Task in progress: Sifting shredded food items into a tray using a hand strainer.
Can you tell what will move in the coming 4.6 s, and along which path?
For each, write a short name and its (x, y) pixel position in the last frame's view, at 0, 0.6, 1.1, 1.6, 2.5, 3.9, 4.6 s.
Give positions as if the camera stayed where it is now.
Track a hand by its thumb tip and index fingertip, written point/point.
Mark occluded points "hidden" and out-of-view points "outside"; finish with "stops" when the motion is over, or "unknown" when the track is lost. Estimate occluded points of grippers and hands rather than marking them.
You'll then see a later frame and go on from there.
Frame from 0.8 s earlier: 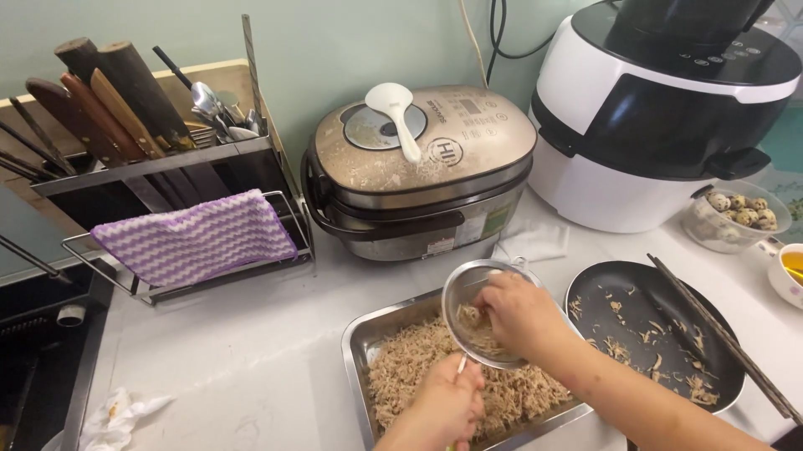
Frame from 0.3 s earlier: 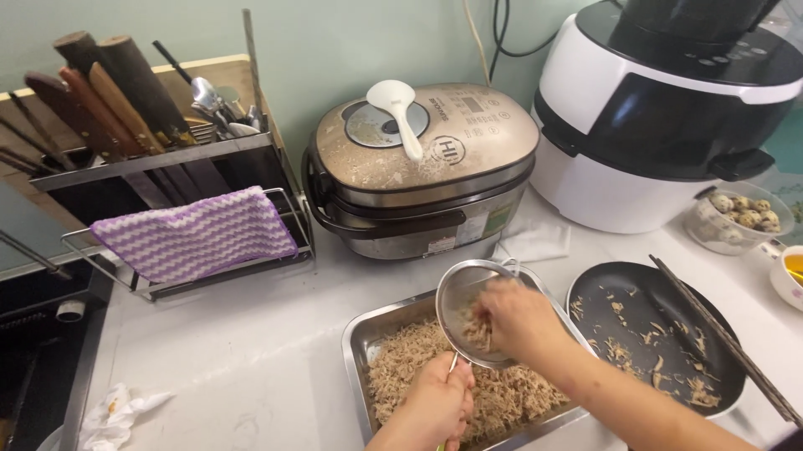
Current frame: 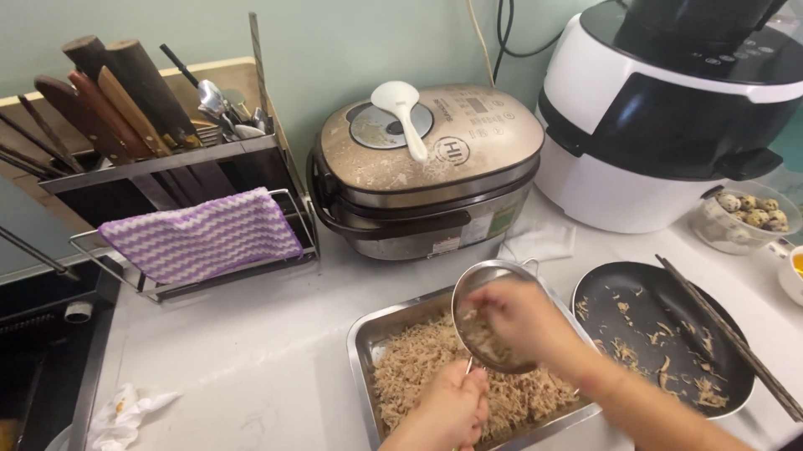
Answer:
metal mesh hand strainer with green handle: (489, 318) (479, 310) (465, 299) (484, 315) (490, 312) (472, 315) (481, 319)
small clump of shredded meat: (483, 328) (476, 307) (459, 311) (473, 316) hidden (467, 330) (461, 317)
left hand: (483, 373)/(487, 388) (468, 363)/(476, 379) (454, 350)/(458, 367) (482, 371)/(489, 386) (485, 370)/(491, 387) (465, 370)/(472, 380) (478, 377)/(483, 388)
right hand: (483, 313)/(468, 303) (494, 340)/(481, 345) (486, 327)/(462, 323) (481, 309)/(477, 305) (477, 332)/(469, 329) (484, 349)/(483, 352) (478, 321)/(478, 328)

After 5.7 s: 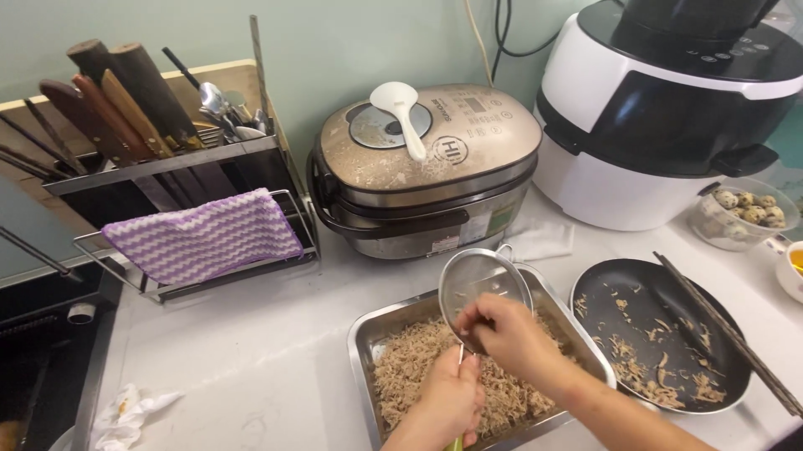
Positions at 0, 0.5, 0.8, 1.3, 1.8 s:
small clump of shredded meat: (467, 317) (467, 325) (466, 324) (474, 309) (479, 287)
right hand: (478, 336)/(467, 331) (477, 334)/(479, 334) (493, 334)/(493, 337) (480, 330)/(471, 326) (473, 331)/(480, 334)

